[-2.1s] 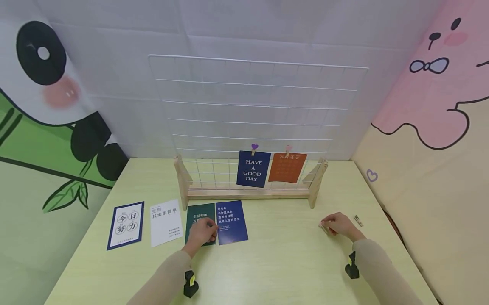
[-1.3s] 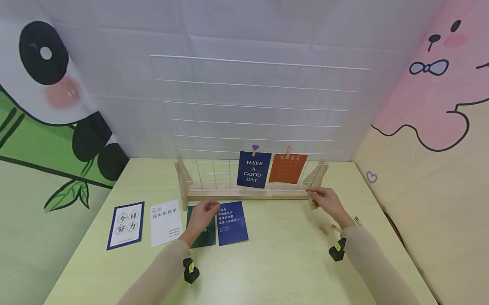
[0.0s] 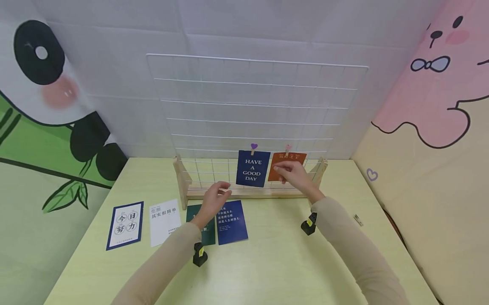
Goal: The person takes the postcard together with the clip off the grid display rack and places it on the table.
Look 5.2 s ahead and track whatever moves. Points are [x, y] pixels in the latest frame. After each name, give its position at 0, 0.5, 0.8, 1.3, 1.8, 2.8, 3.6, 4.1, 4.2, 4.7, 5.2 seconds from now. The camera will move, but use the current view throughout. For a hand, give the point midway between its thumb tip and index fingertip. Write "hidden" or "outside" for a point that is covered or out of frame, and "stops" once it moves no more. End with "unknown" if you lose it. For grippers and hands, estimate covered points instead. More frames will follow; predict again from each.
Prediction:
navy HAVE A GOOD DAY postcard: [252, 169] [252, 169] [252, 169] [252, 169] [252, 169] [254, 169] [254, 172] [253, 176] [253, 179] [254, 192] [258, 200]
purple heart wooden clip: [253, 148] [253, 148] [253, 148] [253, 148] [253, 148] [252, 149] [253, 147] [257, 151] [259, 154] [272, 164] [287, 174]
left hand: [224, 187] [227, 180] [227, 173] [229, 166] [233, 164] [235, 166] [234, 167] [233, 173] [233, 175] [235, 187] [237, 195]
right hand: [267, 167] [260, 161] [256, 156] [250, 148] [247, 144] [245, 145] [247, 144] [250, 147] [252, 149] [265, 160] [279, 170]

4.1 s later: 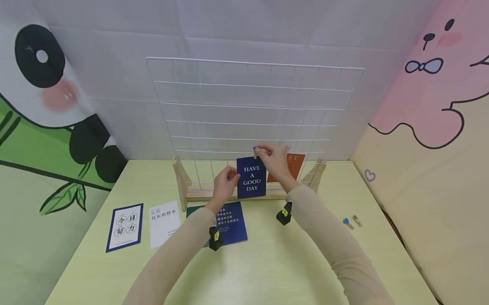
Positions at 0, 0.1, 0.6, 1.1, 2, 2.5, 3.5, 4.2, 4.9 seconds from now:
navy HAVE A GOOD DAY postcard: [251, 177] [251, 180] [253, 193] [257, 201] [260, 222] stops
purple heart wooden clip: [255, 152] [257, 154] [270, 165] [285, 174] [313, 201] [315, 219] [317, 229] stops
left hand: [232, 174] [232, 176] [234, 188] [236, 195] [240, 214] [239, 218] [237, 216] [237, 202] [243, 183]
right hand: [248, 148] [250, 150] [264, 161] [277, 171] [304, 197] [307, 216] [308, 226] [310, 210] [298, 178]

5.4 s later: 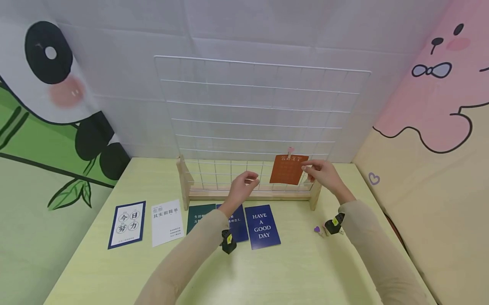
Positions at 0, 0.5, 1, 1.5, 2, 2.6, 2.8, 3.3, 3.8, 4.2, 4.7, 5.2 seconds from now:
orange postcard: [288, 169] [288, 169] [288, 169] [288, 169] [288, 170] [288, 170] [288, 171] [289, 175] [287, 178] [287, 185] [288, 200] [291, 217]
pink heart wooden clip: [290, 152] [290, 152] [290, 152] [290, 152] [290, 153] [290, 153] [290, 154] [290, 154] [292, 151] [297, 153] [303, 167] [310, 182]
left hand: [252, 178] [255, 173] [259, 168] [263, 166] [267, 166] [270, 167] [270, 167] [271, 166] [268, 169] [266, 176] [265, 191] [268, 206]
right hand: [295, 167] [291, 153] [287, 148] [283, 147] [282, 148] [282, 148] [282, 148] [281, 148] [283, 146] [289, 149] [295, 163] [303, 179]

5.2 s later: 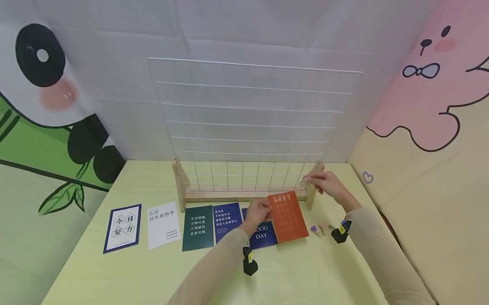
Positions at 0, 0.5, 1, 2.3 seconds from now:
orange postcard: [287, 217] [289, 227] stops
pink heart wooden clip: [306, 182] [314, 198] [320, 210] [319, 219]
left hand: [264, 207] [267, 216] stops
right hand: [298, 179] [305, 194] [312, 205] [311, 213]

